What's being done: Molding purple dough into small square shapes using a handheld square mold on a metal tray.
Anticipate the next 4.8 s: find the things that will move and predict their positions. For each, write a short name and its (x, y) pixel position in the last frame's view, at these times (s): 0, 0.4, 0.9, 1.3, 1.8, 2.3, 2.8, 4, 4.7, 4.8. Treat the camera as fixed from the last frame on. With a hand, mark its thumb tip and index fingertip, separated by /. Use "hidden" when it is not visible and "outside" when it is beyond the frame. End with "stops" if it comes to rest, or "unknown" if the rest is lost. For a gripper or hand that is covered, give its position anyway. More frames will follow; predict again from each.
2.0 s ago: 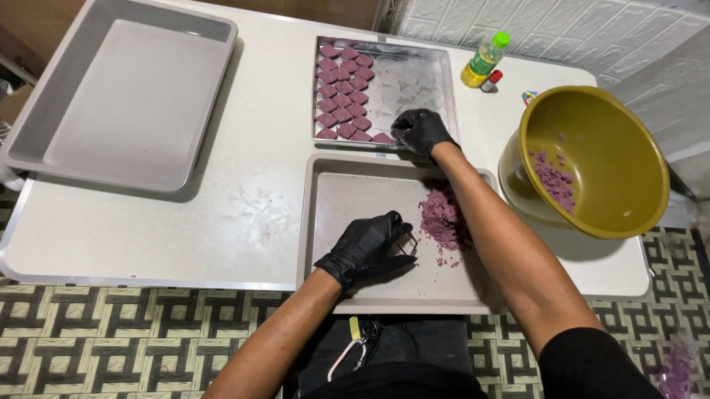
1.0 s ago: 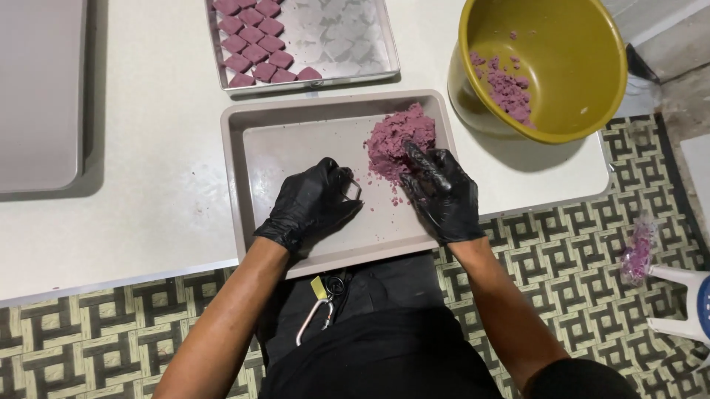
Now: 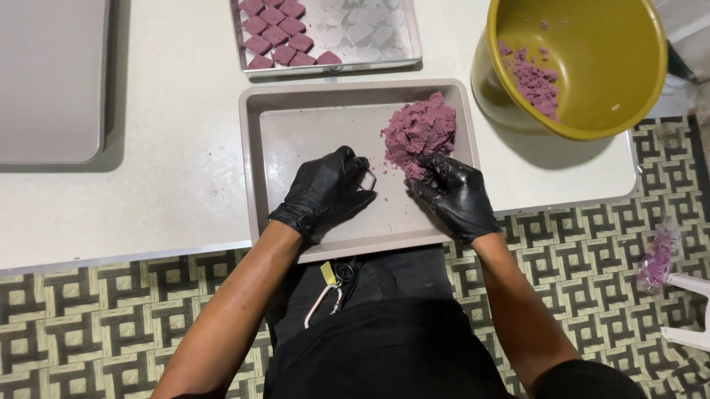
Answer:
small piece of purple dough: (417, 171) (374, 175) (365, 179) (365, 178) (370, 179) (365, 182) (367, 185) stops
left hand: (366, 199)/(353, 175) (368, 199)/(351, 179) (373, 201)/(357, 178) (372, 201)/(359, 175) (370, 192)/(362, 182) (369, 196)/(362, 185) (366, 194)/(363, 180) (375, 230)/(369, 180) (360, 220)/(359, 168) (358, 219)/(356, 167)
right hand: (404, 184)/(408, 161) (369, 190)/(370, 169) (369, 183)/(364, 177) (384, 177)/(383, 171) (388, 183)/(385, 174) (385, 201)/(380, 186) (382, 201)/(376, 189) (369, 201)/(376, 193) (371, 203)/(372, 184) (366, 202)/(368, 185)

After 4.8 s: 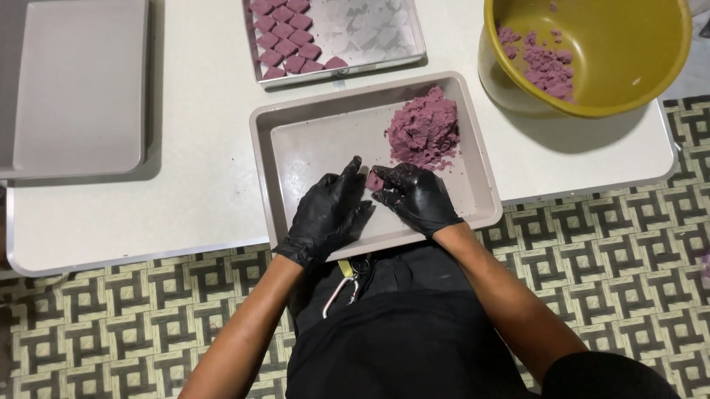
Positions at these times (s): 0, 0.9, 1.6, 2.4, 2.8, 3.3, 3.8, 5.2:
left hand: (366, 209)/(361, 159) (364, 199)/(369, 161) (351, 185)/(356, 150) (353, 187)/(356, 160) (354, 190)/(356, 163) (353, 192)/(356, 164) (361, 198)/(349, 156) (370, 187)/(358, 166)
right hand: (372, 191)/(374, 176) (369, 186)/(367, 181) (371, 181)/(373, 171) (372, 183)/(374, 170) (372, 176)/(375, 172) (374, 178)/(376, 171) (398, 162)/(399, 158) (408, 176)/(403, 170)

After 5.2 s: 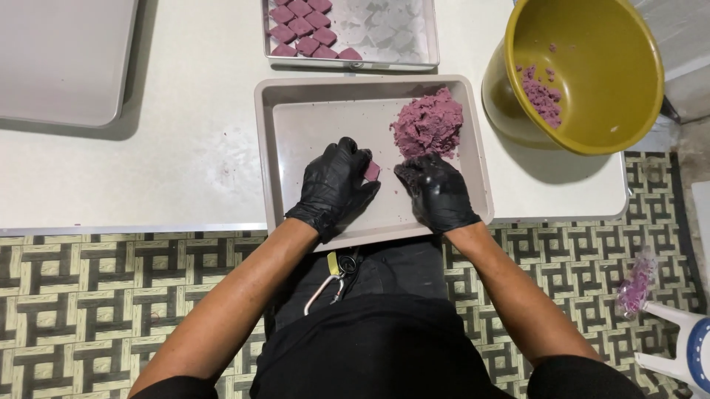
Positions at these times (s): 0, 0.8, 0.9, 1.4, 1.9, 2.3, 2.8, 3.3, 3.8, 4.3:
left hand: (374, 188)/(365, 165) (377, 189)/(369, 165) (376, 191)/(369, 162) (368, 192)/(365, 159) (364, 189)/(364, 160) (359, 176)/(367, 167) (371, 181)/(368, 170) (371, 188)/(366, 163) (374, 191)/(364, 171) (380, 188)/(362, 178)
right hand: (409, 183)/(405, 176) (419, 188)/(418, 173) (417, 185)/(417, 172) (426, 176)/(425, 169) (373, 171)/(371, 164) (380, 173)/(378, 169) (421, 167)/(422, 161) (379, 168)/(375, 163) (381, 172)/(379, 169) (376, 177)/(376, 171)

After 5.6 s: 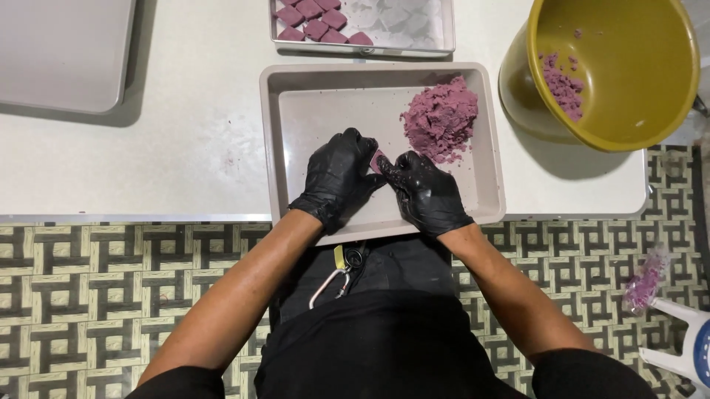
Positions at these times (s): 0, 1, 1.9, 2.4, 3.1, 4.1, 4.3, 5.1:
right hand: (391, 179)/(389, 173) (438, 182)/(440, 177) (444, 169)/(446, 163) (429, 161)/(430, 159) (381, 156)/(377, 150) (381, 153)/(381, 149) (381, 153)/(381, 150) (395, 153)/(390, 157)

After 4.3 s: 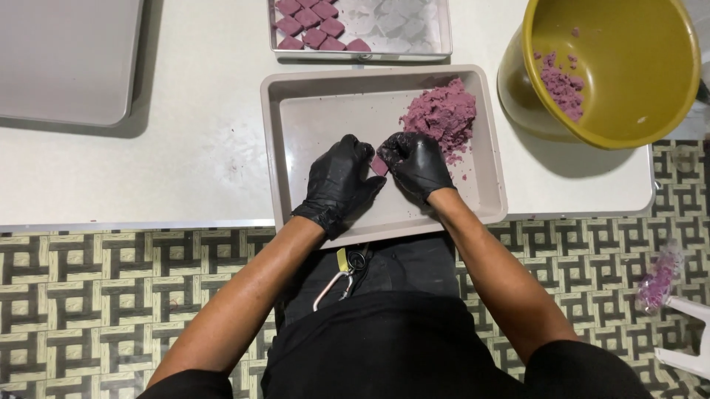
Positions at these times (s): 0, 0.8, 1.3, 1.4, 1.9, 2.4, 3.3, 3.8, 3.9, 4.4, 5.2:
left hand: (382, 184)/(368, 162) (378, 179)/(379, 160) (384, 189)/(378, 147) (384, 186)/(379, 148) (372, 187)/(373, 145) (375, 188)/(376, 151) stops
right hand: (382, 155)/(382, 152) (395, 155)/(390, 159) (398, 170)/(390, 160) (396, 173)/(393, 156) (374, 173)/(383, 155) (378, 164)/(381, 154) (383, 161)/(387, 156) (388, 153)/(385, 155) (389, 153)/(387, 157) (380, 156)/(383, 159) (379, 173)/(380, 159)

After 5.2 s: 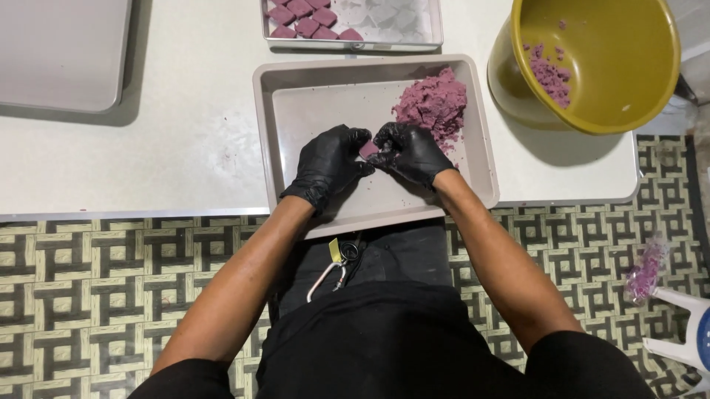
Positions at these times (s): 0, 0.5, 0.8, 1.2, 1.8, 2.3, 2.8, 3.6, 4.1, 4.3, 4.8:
left hand: (372, 169)/(369, 142) (369, 168)/(371, 143) (368, 163)/(368, 143) (367, 158)/(367, 143) (368, 156)/(369, 146) (372, 164)/(370, 144) (367, 168)/(364, 139) (365, 169)/(363, 170) (395, 147)/(402, 143) (392, 155)/(404, 143) (382, 183)/(384, 148)
right hand: (373, 161)/(374, 147) (376, 152)/(378, 153) (375, 161)/(376, 151) (377, 155)/(374, 150) (387, 170)/(377, 165) (389, 164)/(384, 158) (389, 155)/(379, 145) (377, 165)/(374, 145) (408, 160)/(406, 149) (416, 168)/(412, 161) (405, 173)/(402, 164)

